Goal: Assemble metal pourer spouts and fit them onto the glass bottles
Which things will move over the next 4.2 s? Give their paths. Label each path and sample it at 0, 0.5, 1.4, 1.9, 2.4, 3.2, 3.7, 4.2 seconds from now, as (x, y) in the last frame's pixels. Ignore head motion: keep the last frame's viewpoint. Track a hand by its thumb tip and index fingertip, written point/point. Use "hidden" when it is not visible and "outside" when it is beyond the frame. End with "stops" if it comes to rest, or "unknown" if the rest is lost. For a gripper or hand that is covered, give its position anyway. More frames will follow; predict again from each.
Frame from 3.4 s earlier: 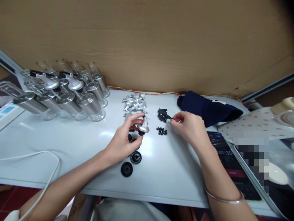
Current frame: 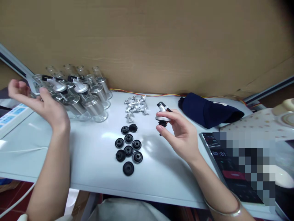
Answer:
metal pourer spout with black stopper: (163, 118) (174, 113) (255, 116) (207, 127) (203, 132) (192, 141) (181, 131) outside
black spout lever: (164, 107) (176, 102) hidden (225, 108) (216, 117) (200, 132) (188, 117) outside
glass bottle with steel sleeve: (54, 101) (89, 115) (170, 146) (172, 147) (169, 148) (169, 152) (172, 153) (44, 110)
right hand: (157, 125)/(156, 117) (167, 121)/(167, 111) (197, 144)/(253, 102) (174, 133)/(184, 123) (174, 136)/(180, 126) (198, 155)/(181, 149) (217, 148)/(225, 125) (207, 135)/(212, 123)

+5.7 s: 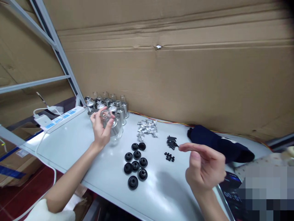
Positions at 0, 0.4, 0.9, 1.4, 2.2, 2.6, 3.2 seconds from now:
glass bottle with steel sleeve: (112, 125) (121, 125) (121, 123) (116, 118) hidden hidden hidden
left hand: (112, 118)/(108, 107) (124, 116)/(120, 106) (122, 114)/(118, 105) (118, 113)/(113, 102) (73, 110)/(81, 104) (81, 113)/(82, 106) (108, 119)/(96, 107)
right hand: (191, 149)/(188, 147) (187, 149)/(184, 148) (186, 149)/(183, 147) (184, 148)/(181, 147) (182, 149)/(179, 147) stops

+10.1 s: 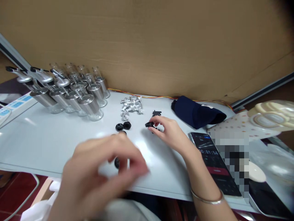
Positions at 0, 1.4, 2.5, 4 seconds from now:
metal pourer spout: hidden (140, 121) (146, 127) (145, 126)
left hand: (131, 155)/(127, 163) (134, 121)/(138, 122) (146, 140)/(152, 131) (145, 137)/(150, 130)
right hand: (150, 128)/(148, 124) (148, 122)/(144, 121) (148, 122)/(148, 121) (156, 123)/(155, 123)

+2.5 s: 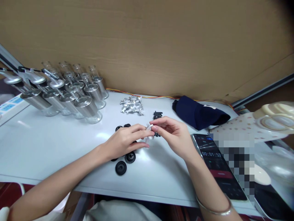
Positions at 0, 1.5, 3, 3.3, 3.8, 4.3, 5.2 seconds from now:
metal pourer spout: (149, 131) (148, 130) (152, 134) (153, 135) (149, 132) (150, 130) (160, 130)
small black spout cap: hidden (157, 125) (159, 130) (161, 132) (156, 125) hidden hidden
left hand: (149, 145)/(155, 135) (148, 143)/(153, 134) (150, 149)/(156, 139) (151, 149)/(155, 142) (148, 145)/(147, 134) (147, 145)/(146, 131) (129, 121)/(128, 125)
right hand: (151, 127)/(150, 125) (159, 126)/(158, 127) (159, 130)/(151, 130) (161, 133)/(151, 132) (154, 128)/(145, 124) (150, 125)/(150, 127) (157, 120)/(159, 127)

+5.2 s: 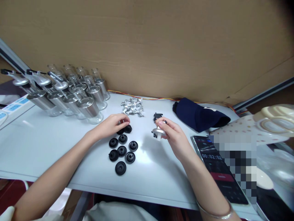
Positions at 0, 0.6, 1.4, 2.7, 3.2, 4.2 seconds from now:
metal pourer spout: (159, 131) (183, 129) (188, 130) (148, 125) (147, 128) (148, 128)
black rubber stopper: (120, 131) (120, 131) (120, 130) (138, 124) (140, 127) (139, 128)
left hand: (129, 122)/(129, 126) (124, 116)/(125, 118) (128, 126)/(126, 127) (139, 130)/(140, 122) (141, 129)/(142, 130) (138, 127)/(141, 129)
right hand: (156, 121)/(158, 129) (179, 115)/(180, 125) (184, 116)/(187, 130) (151, 127)/(152, 125) (148, 131)/(151, 130) (149, 127)/(149, 127)

